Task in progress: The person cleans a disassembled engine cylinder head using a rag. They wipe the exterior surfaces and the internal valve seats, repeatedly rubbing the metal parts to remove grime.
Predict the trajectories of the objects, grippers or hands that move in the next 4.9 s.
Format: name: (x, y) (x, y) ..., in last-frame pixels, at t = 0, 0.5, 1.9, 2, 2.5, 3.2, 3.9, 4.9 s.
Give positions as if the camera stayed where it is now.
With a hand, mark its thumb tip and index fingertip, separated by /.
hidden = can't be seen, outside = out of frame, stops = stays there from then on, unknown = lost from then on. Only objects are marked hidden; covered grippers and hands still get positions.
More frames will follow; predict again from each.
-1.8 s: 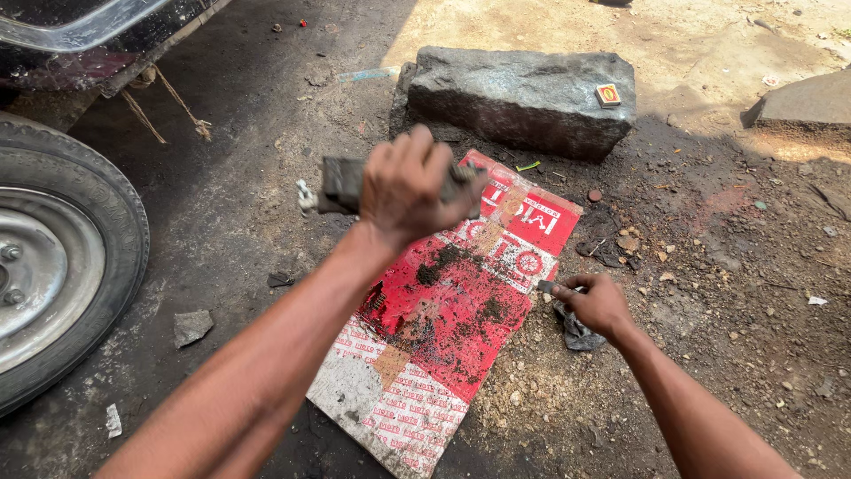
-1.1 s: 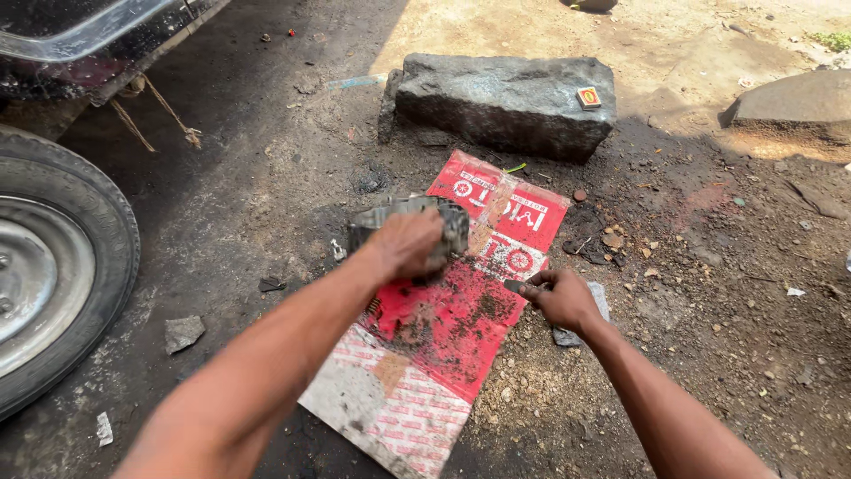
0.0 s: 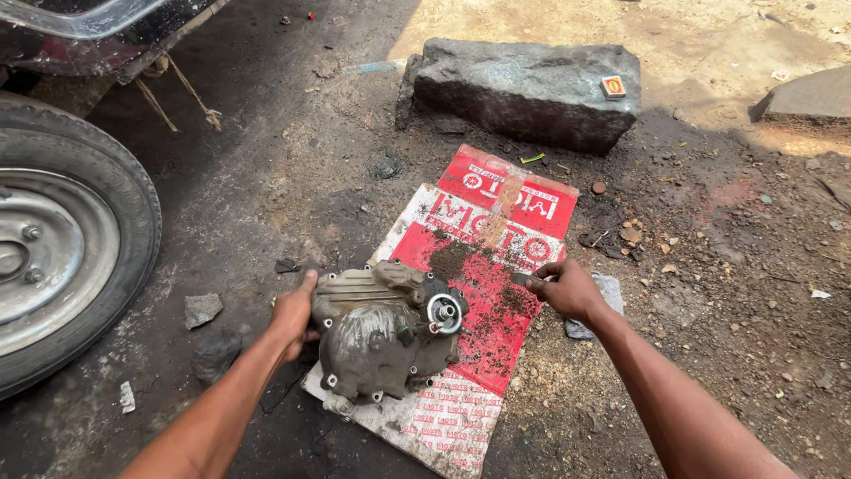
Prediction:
grimy metal engine casing: (383, 330) (372, 340) (372, 339) (373, 341) (368, 342) stops
flat metal scraper blade: (524, 281) (460, 286) (405, 286) (408, 283) (426, 266) (417, 255) (416, 265) (392, 286)
left hand: (310, 273)/(321, 293) (346, 268)/(333, 275) (359, 273)/(349, 282) stops
right hand: (527, 285)/(534, 287) (458, 286)/(467, 286) (409, 284)/(414, 280) (415, 277)/(415, 276) (431, 259)/(434, 259) (420, 251)/(424, 250) (416, 257)/(415, 255) (395, 281)/(398, 277)

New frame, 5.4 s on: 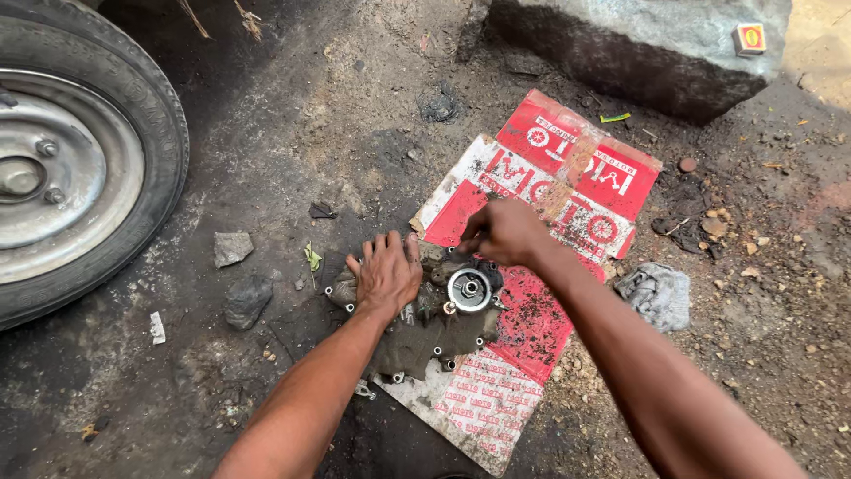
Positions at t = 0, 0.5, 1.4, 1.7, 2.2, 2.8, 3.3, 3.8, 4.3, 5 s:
flat metal scraper blade: (463, 251) (477, 221) (456, 265) (460, 263) (467, 261) (451, 249) (443, 254) (469, 209) (457, 225) (441, 223)
left hand: (411, 239)/(399, 249) (409, 241)/(398, 249) (411, 235)/(403, 242) (406, 230)/(402, 237) (407, 233)/(402, 241) (410, 233)/(404, 241) (428, 242)/(403, 238) (434, 246)/(403, 238) (427, 239)/(399, 236) (403, 235)/(396, 238)
right hand: (466, 250)/(468, 242) (480, 216)/(482, 210) (460, 263)/(475, 261) (464, 260)/(474, 261) (472, 252)/(475, 252) (448, 243)/(463, 238) (445, 262)/(455, 249) (494, 166)/(471, 191) (485, 155)/(473, 186) (458, 155)/(458, 178)

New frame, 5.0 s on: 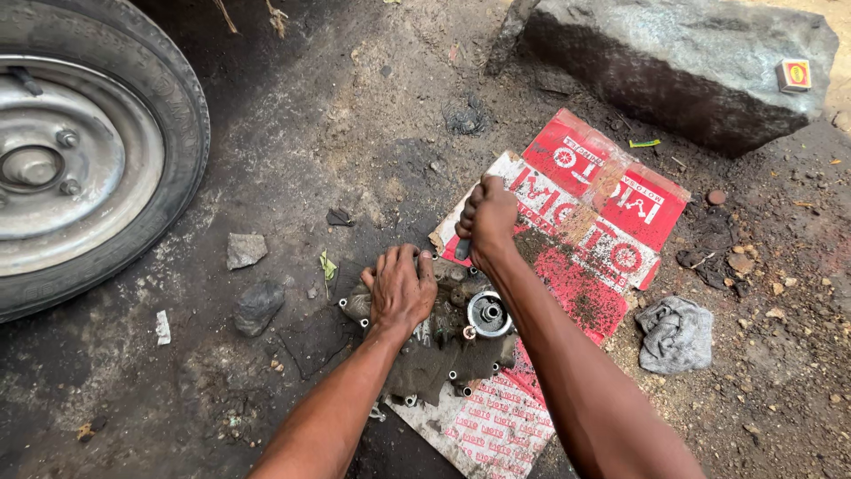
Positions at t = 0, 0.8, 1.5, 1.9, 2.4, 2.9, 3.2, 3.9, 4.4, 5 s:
flat metal scraper blade: (464, 246) (446, 257) (488, 247) (485, 253) (476, 246) hidden hidden hidden hidden (493, 252)
right hand: (486, 177)/(486, 201) (452, 197)/(450, 225) (518, 190)/(516, 209) (519, 194)/(513, 217) (492, 181)/(489, 207) (440, 190)/(448, 226) (450, 182)/(455, 220) (456, 171)/(452, 213) (468, 172)/(465, 211) (516, 185)/(521, 211)

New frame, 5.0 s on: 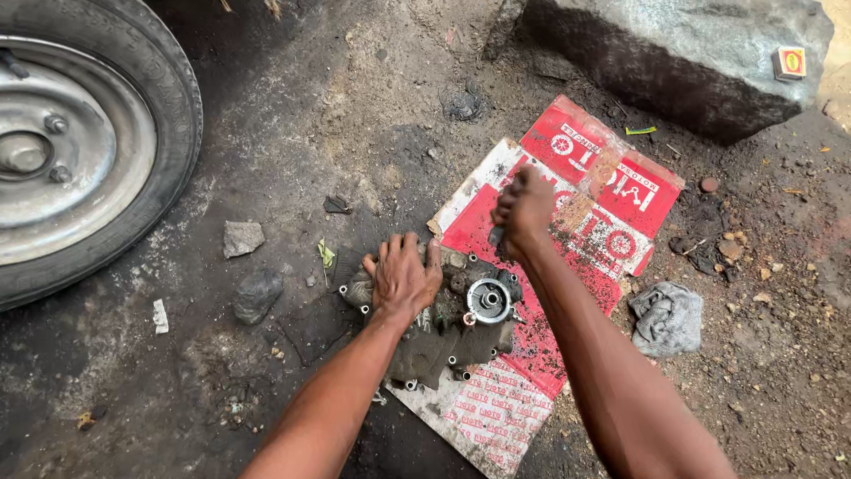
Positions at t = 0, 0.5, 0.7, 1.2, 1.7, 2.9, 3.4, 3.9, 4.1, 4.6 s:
flat metal scraper blade: (497, 234) (488, 260) (481, 265) (476, 259) (471, 269) (509, 262) (504, 267) (471, 283) (497, 260) (494, 270)
right hand: (523, 167)/(526, 193) (526, 201)/(519, 218) (508, 203)/(507, 222) (508, 197)/(505, 219) (500, 206)/(496, 230) (518, 255)/(521, 251) (518, 259)/(510, 263) (489, 276)/(491, 278) (514, 248)/(512, 250) (510, 261)/(505, 259)

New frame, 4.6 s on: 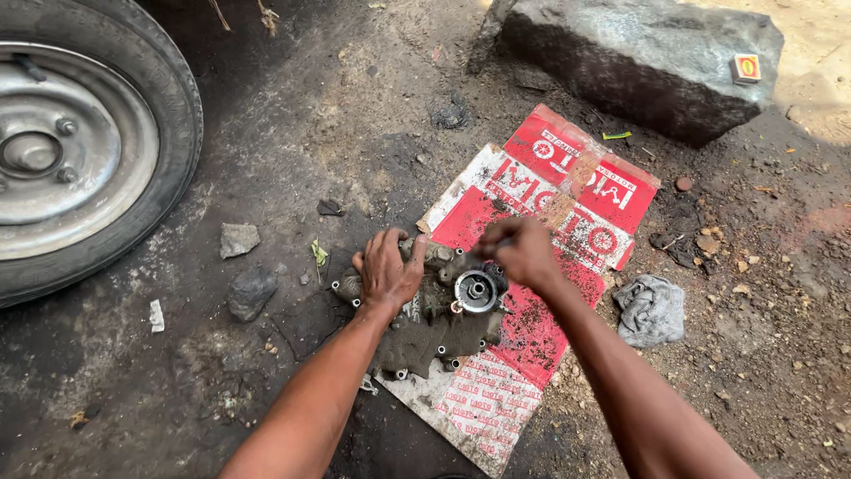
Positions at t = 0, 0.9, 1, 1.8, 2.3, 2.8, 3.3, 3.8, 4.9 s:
flat metal scraper blade: (473, 258) (477, 262) (488, 244) (485, 262) (462, 280) (464, 274) (461, 277) (470, 264) (463, 287)
left hand: (424, 239)/(406, 237) (426, 241)/(406, 237) (426, 242)/(407, 238) (437, 252)/(413, 239) (457, 305)/(402, 239) (448, 304)/(398, 240) stops
right hand: (488, 249)/(483, 247) (479, 251)/(484, 251) (489, 239)/(499, 236) (489, 261)/(499, 259) (478, 283)/(471, 275) (484, 273)/(479, 266) (471, 275)/(466, 271) (489, 257)/(484, 252) (469, 281)/(465, 275)

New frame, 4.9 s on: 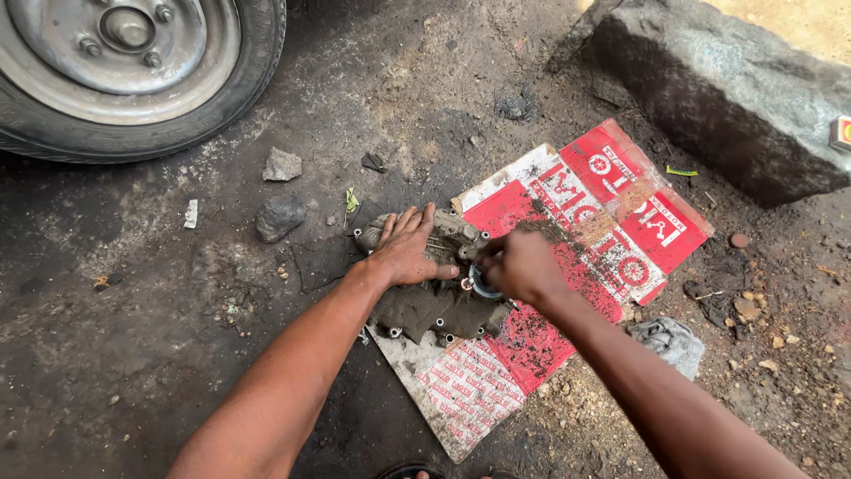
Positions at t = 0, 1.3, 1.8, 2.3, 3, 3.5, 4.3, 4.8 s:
right hand: (482, 258)/(480, 253) (463, 263)/(480, 263) (476, 258)/(485, 249) (485, 265)/(481, 259) (479, 276)/(483, 265) (492, 277)/(497, 266) (473, 249)/(481, 241) (484, 260)/(485, 259)

